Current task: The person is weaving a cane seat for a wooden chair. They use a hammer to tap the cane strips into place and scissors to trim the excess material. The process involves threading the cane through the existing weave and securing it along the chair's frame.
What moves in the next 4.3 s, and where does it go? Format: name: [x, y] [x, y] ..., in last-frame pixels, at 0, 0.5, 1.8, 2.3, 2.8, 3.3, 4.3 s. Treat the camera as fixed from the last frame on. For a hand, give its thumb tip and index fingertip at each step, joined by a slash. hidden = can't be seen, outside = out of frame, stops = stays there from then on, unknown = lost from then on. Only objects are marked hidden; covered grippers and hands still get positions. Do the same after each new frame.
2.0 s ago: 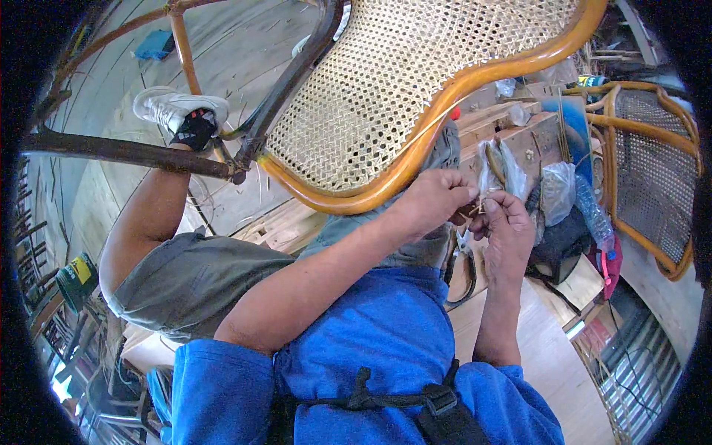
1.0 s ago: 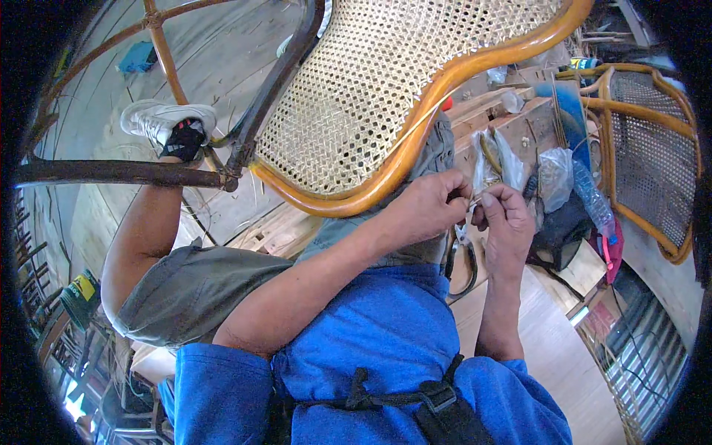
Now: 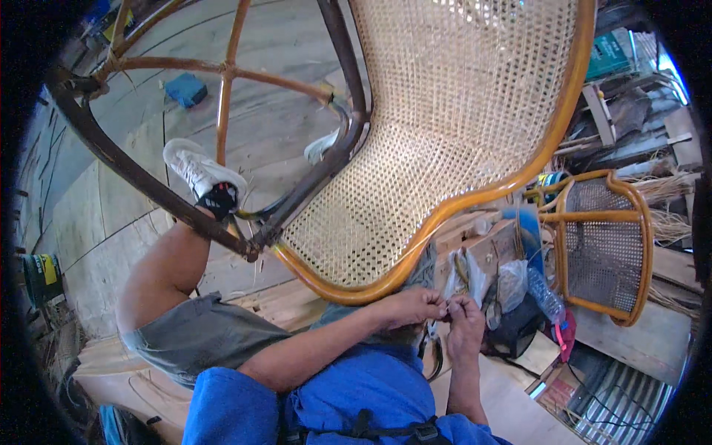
black-handled scissors: [432, 347] [429, 342] [449, 328] [441, 316] [440, 316] [434, 344] [444, 339]
short cane sliver: [447, 308] [437, 293] [439, 272] [440, 279] stops
left hand: [445, 314]/[443, 317] [437, 302]/[438, 303] [440, 279]/[437, 280] [436, 288]/[434, 289] [435, 290]/[432, 291] [439, 283]/[438, 287] [438, 285]/[441, 280]
right hand: [451, 305]/[449, 303] [431, 346]/[436, 340] [447, 309]/[440, 316] [435, 299]/[433, 301] [431, 300]/[433, 300] [429, 333]/[431, 339] [438, 322]/[437, 329]

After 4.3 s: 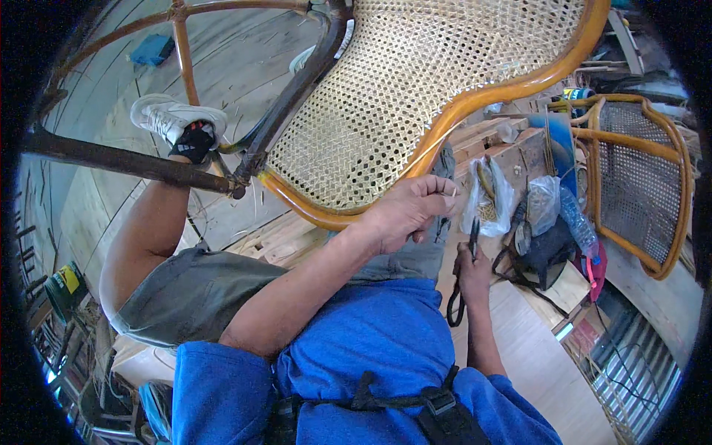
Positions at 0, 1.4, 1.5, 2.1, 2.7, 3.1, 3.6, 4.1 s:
black-handled scissors: [466, 265] [456, 252] [459, 258] [453, 277] stops
short cane sliver: [454, 195] [458, 209] [458, 210] [467, 225] [498, 216] [491, 206] [470, 226] [444, 185]
left hand: [454, 201]/[456, 195] [456, 214]/[450, 217] [456, 215]/[452, 216] [464, 230]/[455, 225] [486, 219]/[485, 222] [480, 211]/[478, 215] [457, 230]/[455, 223] [432, 148]/[423, 144]
right hand: [459, 244]/[458, 252] [449, 232]/[450, 234] [455, 236]/[453, 244] [477, 232]/[470, 218] [512, 215]/[508, 205] [503, 207]/[497, 197] [479, 219]/[470, 224] [447, 183]/[449, 177]

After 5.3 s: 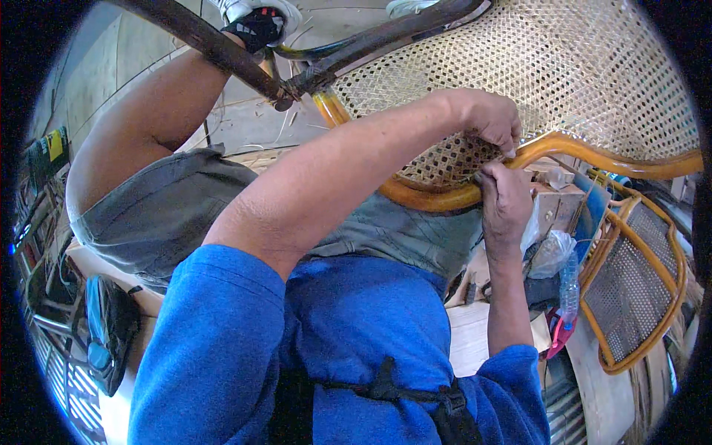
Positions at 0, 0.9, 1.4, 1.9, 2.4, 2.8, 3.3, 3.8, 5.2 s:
long thin cane strip: [514, 151] [512, 149] [512, 150] [513, 151] [541, 164] [548, 174] [552, 182] [551, 188] [536, 169]
left hand: [510, 159]/[506, 152] [509, 157]/[504, 152] [508, 155]/[504, 149] [510, 157]/[507, 151] [515, 169]/[515, 165] [515, 170]/[515, 167] [518, 169]/[518, 167] [516, 177]/[520, 173] [505, 174]/[506, 168]
right hand: [485, 179]/[487, 168] [492, 179]/[493, 172] [490, 174]/[488, 169] [485, 176]/[486, 169] [484, 178]/[486, 169] [483, 180]/[482, 163] [488, 185]/[485, 169] [492, 188]/[486, 173] [470, 251]/[471, 250]

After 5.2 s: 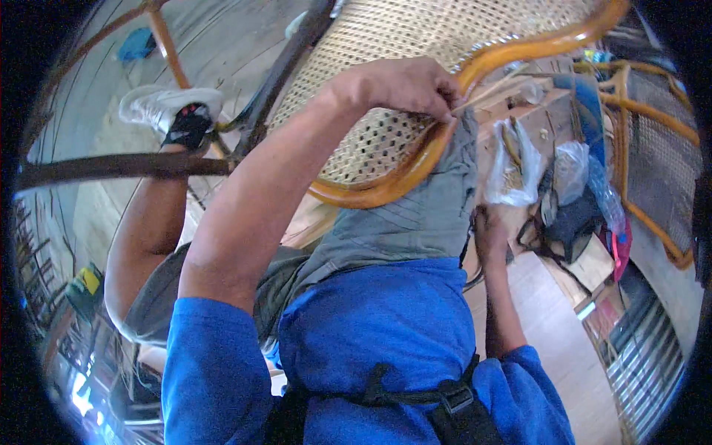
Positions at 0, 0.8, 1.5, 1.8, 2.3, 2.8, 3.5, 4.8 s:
dark ball-peen hammer: [476, 228] [507, 222] [476, 192] [479, 191] [489, 180] [494, 181] [469, 188] [494, 178]
long thin cane strip: [481, 98] [477, 84] [479, 79] [479, 79] [479, 77] [478, 78] [479, 78] hidden
left hand: [449, 123]/[451, 116] [451, 117]/[455, 111] [455, 116]/[458, 108] [453, 116]/[458, 109] [451, 118]/[455, 109] [451, 117]/[454, 108] [453, 116]/[456, 107] [387, 191]/[366, 187]
right hand: [478, 210]/[480, 209] [512, 205]/[515, 194] [478, 229]/[485, 206] [479, 223]/[485, 206] [487, 209]/[489, 201] [489, 214]/[492, 201] [473, 214]/[479, 204] [488, 219]/[494, 204]

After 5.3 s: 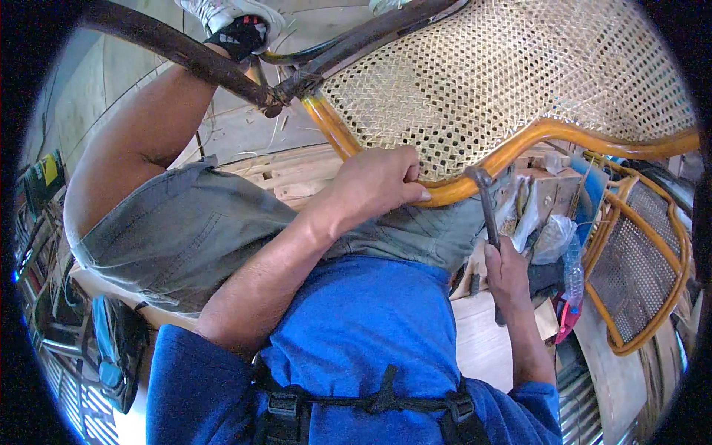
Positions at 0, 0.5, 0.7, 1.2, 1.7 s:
dark ball-peen hammer: [492, 231] [503, 226] [492, 232] [516, 231] [494, 238]
left hand: [421, 195]/[401, 183] [421, 191]/[401, 177] [419, 193]/[401, 182] [461, 165]/[453, 157] [463, 167]/[457, 158]
right hand: [488, 247]/[491, 243] [499, 247]/[504, 245] [484, 260]/[490, 251] [507, 244]/[496, 250] [483, 246]/[478, 248]

